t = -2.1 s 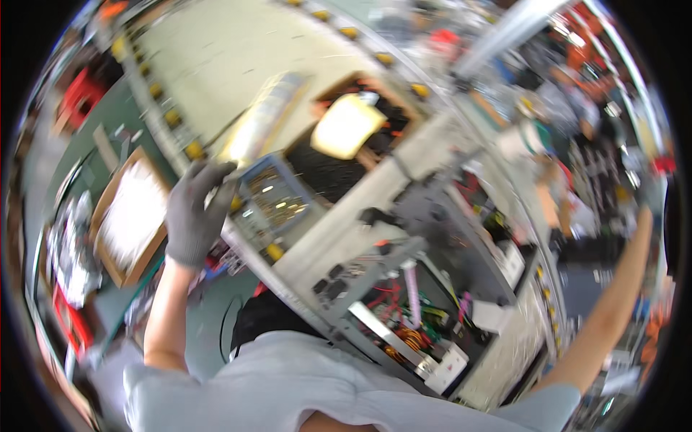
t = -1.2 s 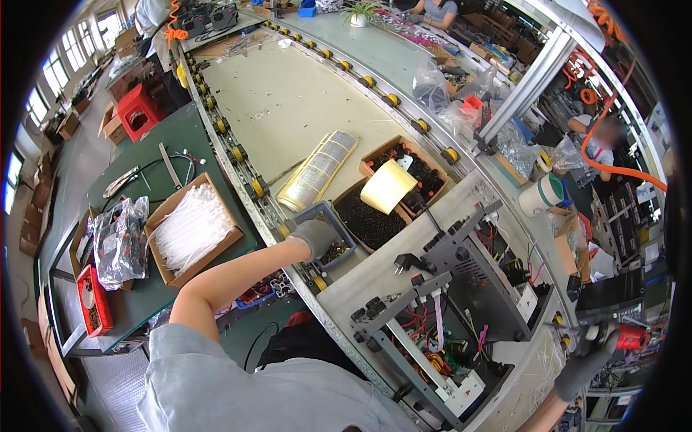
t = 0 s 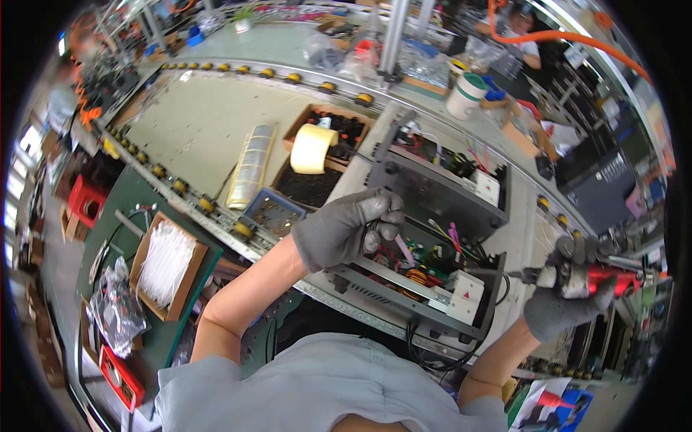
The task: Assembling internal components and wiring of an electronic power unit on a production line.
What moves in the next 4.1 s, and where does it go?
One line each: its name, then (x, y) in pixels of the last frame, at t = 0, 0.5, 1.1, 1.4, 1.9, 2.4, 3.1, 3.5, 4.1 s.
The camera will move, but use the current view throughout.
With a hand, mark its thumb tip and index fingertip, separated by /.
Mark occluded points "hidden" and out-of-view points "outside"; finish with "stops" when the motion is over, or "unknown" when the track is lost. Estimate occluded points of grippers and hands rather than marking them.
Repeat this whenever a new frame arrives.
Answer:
red pneumatic screwdriver: (592, 282) (587, 293) (590, 301) (592, 312) (582, 323) (577, 317) (570, 306) (567, 305) (569, 313)
small brass screw: hidden (467, 260) (489, 257) (500, 255) (510, 271) (505, 273) (500, 267) (500, 265) (500, 273)
left hand: (382, 197)/(397, 206) (451, 235)/(442, 265) (472, 237)/(454, 263) (484, 218)/(473, 220) (447, 232)/(447, 231) (437, 241)/(441, 235) (459, 236)/(454, 238) (464, 243)/(462, 238) (468, 242)/(472, 241)
right hand: (615, 287)/(606, 243) (608, 306)/(614, 259) (594, 333)/(616, 273) (606, 329)/(619, 288) (594, 336)/(602, 308) (590, 329)/(599, 297) (582, 318)/(590, 284) stops

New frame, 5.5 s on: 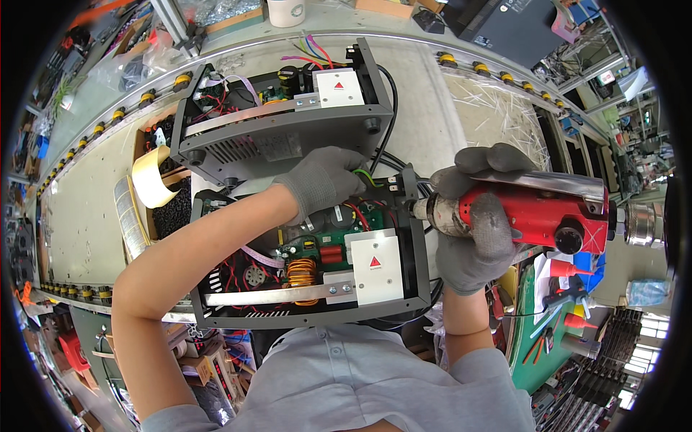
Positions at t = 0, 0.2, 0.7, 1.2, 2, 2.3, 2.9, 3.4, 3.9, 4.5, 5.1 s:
red pneumatic screwdriver: (519, 211) (516, 215) (506, 183) (490, 148) (485, 133) (462, 142) (467, 131) (584, 192) (586, 185) (574, 158) (584, 160)
small brass screw: hidden hidden hidden hidden hidden hidden hidden hidden hidden (360, 128) (379, 114)
left hand: (358, 188)/(359, 176) (359, 189)/(360, 178) (364, 194)/(367, 188) (367, 192)/(366, 185) (361, 193)/(365, 185) (366, 187)/(377, 183) (363, 189)/(373, 187) (348, 147)/(367, 144) (353, 151)/(375, 138) (349, 132)/(366, 133) (282, 133)/(285, 106)
right hand: (480, 197)/(493, 146) (473, 203)/(491, 148) (409, 177)/(439, 122) (387, 156)/(419, 114) (398, 139)/(418, 104) (371, 156)/(391, 132) (377, 152)/(402, 115) (579, 178)/(588, 112) (581, 170)/(585, 107) (575, 146)/(566, 82) (600, 163)/(594, 103)

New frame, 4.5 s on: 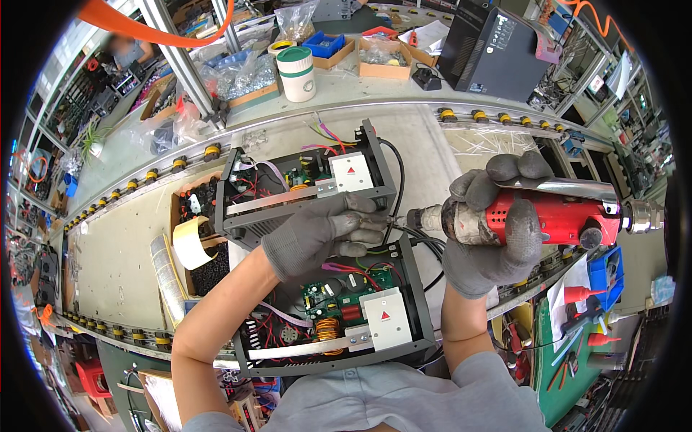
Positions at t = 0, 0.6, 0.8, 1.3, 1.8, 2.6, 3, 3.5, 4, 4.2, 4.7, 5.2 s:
red pneumatic screwdriver: (526, 220) (543, 214) (539, 202) (526, 171) (503, 149) (478, 136) (485, 139) (487, 140) (482, 138) (479, 134) (453, 110) (432, 105)
open grey power unit chassis: (305, 184) (308, 187) (305, 199) (307, 207) stops
small brass screw: (365, 220) (377, 212) (377, 204) (375, 174) (372, 160) (359, 156) (363, 157) (366, 157) (360, 156) (360, 152) hidden hidden
left hand: (360, 218)/(375, 213) (308, 214)/(308, 191) (307, 232)/(305, 212) (311, 151)/(319, 146) (319, 157)/(318, 149) (317, 162)/(325, 155) (323, 155)/(324, 153) (326, 166)/(318, 163) (326, 155)/(327, 154) (334, 152)/(339, 148) (336, 159)/(333, 151) (337, 174)/(329, 166)
right hand: (522, 213)/(520, 153) (555, 215)/(553, 157) (551, 197)/(548, 146) (549, 166)/(543, 123) (524, 141)/(518, 102) (496, 125)/(490, 90) (504, 131)/(496, 95) (508, 131)/(499, 94) (499, 130)/(495, 91) (495, 122)/(490, 87) (425, 105)/(428, 77) (379, 112)/(392, 81)

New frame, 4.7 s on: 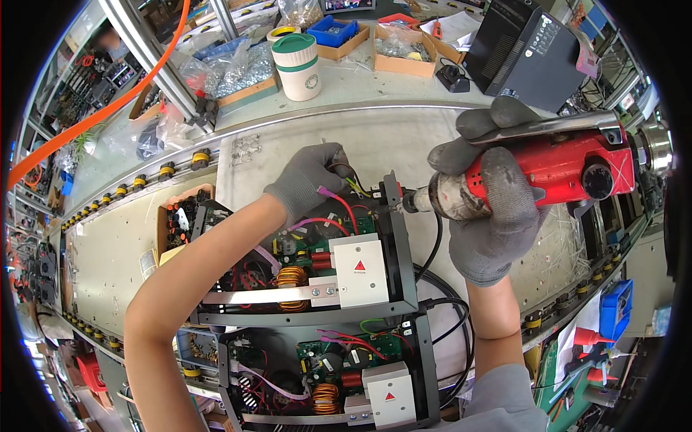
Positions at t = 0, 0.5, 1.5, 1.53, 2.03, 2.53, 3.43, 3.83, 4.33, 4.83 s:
red pneumatic screwdriver: (530, 176) (502, 165) (440, 111) (434, 109) (396, 104) (413, 98) (471, 156) (485, 217) (465, 306) (500, 351)
open grey power unit chassis: (303, 261) (303, 261) (303, 261) (303, 261) (303, 261) (303, 261) (302, 221) (308, 206) stops
left hand: (341, 186)/(338, 176) (342, 205)/(333, 195) (342, 212)/(335, 203) (343, 212)/(335, 204) (349, 215)/(358, 197) (350, 212)/(359, 204) (223, 241)/(189, 206) (216, 296)/(200, 260) (251, 371)/(235, 345) (253, 378)/(226, 371)
right hand: (489, 160)/(494, 105) (414, 167)/(438, 106) (366, 147)/(380, 112) (364, 147)/(377, 110) (342, 149)/(352, 117) (360, 132)/(369, 98) (454, 167)/(438, 152) (466, 256)/(464, 229) (457, 327)/(448, 301) (486, 372)/(496, 300)

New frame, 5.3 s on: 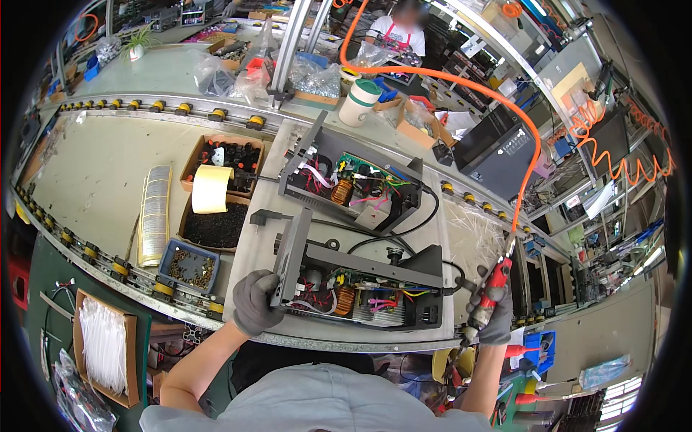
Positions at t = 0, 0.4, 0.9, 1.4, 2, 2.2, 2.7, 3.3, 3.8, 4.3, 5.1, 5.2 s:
red pneumatic screwdriver: (492, 294) (520, 221) outside (474, 31) hidden hidden hidden hidden hidden hidden hidden hidden
open grey power unit chassis: (359, 279) (363, 247) (358, 251) (358, 250) (360, 257) stops
left hand: (281, 295)/(273, 277) (295, 265)/(287, 248) (293, 272)/(289, 252) (294, 282)/(285, 256) (349, 192)/(346, 175) (395, 176)/(395, 157) (413, 166)/(412, 165) (383, 194)/(385, 189) (383, 202)/(387, 192) (386, 200)/(389, 189) (395, 191)/(395, 181) (397, 191)/(398, 185)
right hand: (494, 290)/(484, 268) (510, 215)/(508, 206) outside (468, 25)/(483, 20) (389, 171)/(388, 163) (409, 157)/(407, 148) (421, 164)/(422, 146) (414, 185)/(423, 164) (414, 187)/(425, 168) (414, 186)/(424, 166) stops

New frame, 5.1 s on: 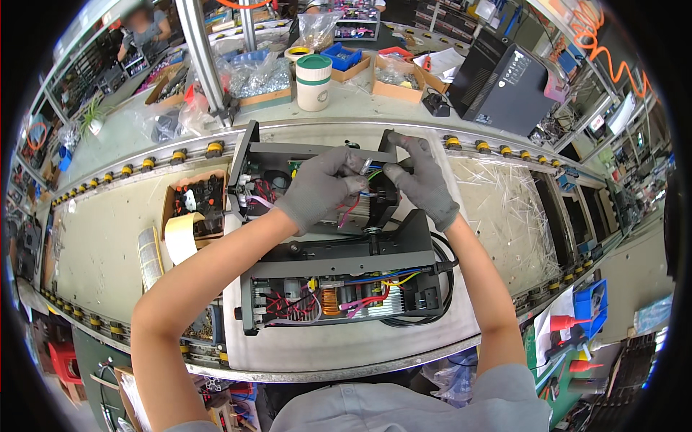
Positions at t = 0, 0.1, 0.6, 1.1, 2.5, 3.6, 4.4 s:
open grey power unit chassis: (311, 181) (311, 182) (312, 184) (311, 184) (312, 185) (316, 188) (311, 163)
left hand: (365, 189)/(362, 175) (366, 188)/(366, 179) (358, 193)/(357, 189) (360, 193)/(361, 186) (361, 192)/(359, 188) (357, 193)/(362, 185) (365, 156)/(362, 134)
right hand: (389, 169)/(394, 140) (388, 169)/(393, 141) (387, 169)/(393, 141) (386, 169)/(392, 141) (389, 164)/(393, 143) (390, 161)/(392, 144) (385, 120)/(384, 111)

